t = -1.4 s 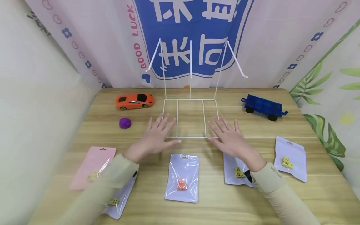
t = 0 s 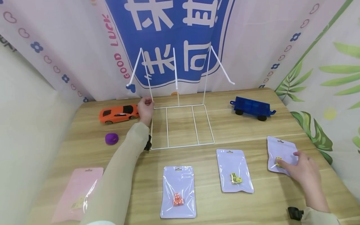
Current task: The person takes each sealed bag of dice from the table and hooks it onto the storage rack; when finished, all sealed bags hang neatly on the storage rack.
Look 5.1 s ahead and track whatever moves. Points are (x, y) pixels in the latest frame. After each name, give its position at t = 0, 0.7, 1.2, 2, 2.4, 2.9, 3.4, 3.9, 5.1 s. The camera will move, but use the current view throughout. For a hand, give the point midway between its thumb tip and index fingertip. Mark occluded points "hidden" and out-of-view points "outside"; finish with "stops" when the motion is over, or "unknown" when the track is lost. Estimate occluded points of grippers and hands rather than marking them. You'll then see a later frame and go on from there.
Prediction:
purple bag of yellow dice: (282, 156) (277, 157) (252, 116) (234, 104) (229, 102) (221, 96) (214, 78) (211, 69) (208, 60)
right hand: (282, 156) (284, 153) (258, 118) (239, 107) (236, 106) (228, 99) (221, 84) (217, 76) (235, 143)

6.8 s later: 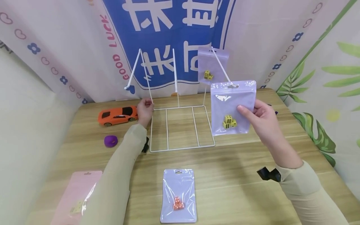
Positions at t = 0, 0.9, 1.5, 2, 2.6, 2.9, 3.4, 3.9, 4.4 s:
purple bag of yellow dice: (232, 108) (222, 89) (216, 76) (214, 72) stops
purple bag of orange dice: (179, 195) (179, 195) (179, 195) (179, 195) (179, 195) (179, 195) (179, 194) (177, 194) (177, 176)
right hand: (233, 106) (221, 87) (214, 76) (214, 70) (214, 74) (215, 99) (189, 188) (176, 187) (177, 171)

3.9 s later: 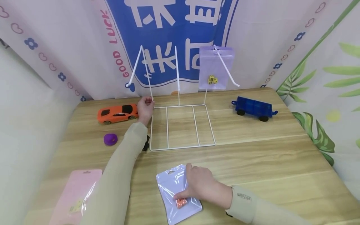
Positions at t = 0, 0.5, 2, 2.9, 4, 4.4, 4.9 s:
purple bag of orange dice: (178, 193) (179, 176) (180, 108) (178, 81) (178, 69) stops
right hand: (177, 186) (179, 171) (179, 110) (178, 86) (179, 78) (191, 103) (201, 98)

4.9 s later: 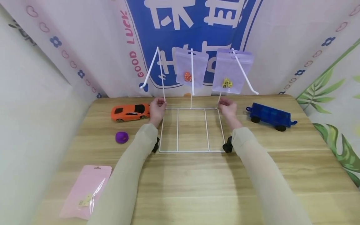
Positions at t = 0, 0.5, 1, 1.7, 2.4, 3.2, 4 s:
purple bag of yellow dice: hidden hidden (112, 215) (112, 215) (108, 216) (128, 200) (143, 121)
left hand: (161, 102) (161, 102) (152, 97) (91, 213) outside (110, 199) (131, 137)

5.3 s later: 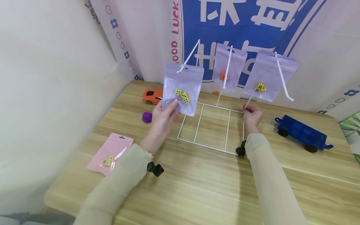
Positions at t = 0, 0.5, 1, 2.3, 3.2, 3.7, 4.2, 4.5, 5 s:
purple bag of yellow dice: (182, 89) (191, 76) (195, 65) (199, 57) stops
pink bag of yellow dice: (111, 154) (111, 154) (111, 154) (111, 154) (112, 154) (113, 152) (124, 134) (149, 108) (176, 91)
left hand: (171, 98) (179, 85) (183, 75) (179, 79) (104, 155) (106, 154) (119, 136) (145, 117) (170, 102)

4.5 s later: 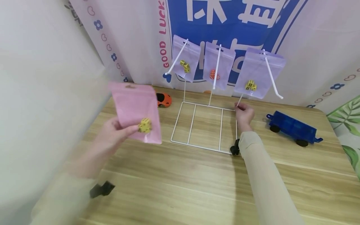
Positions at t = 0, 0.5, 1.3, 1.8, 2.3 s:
pink bag of yellow dice: (137, 112) (165, 94) (168, 97) (172, 91) hidden
left hand: (134, 122) (159, 105) (160, 108) (165, 100) unknown

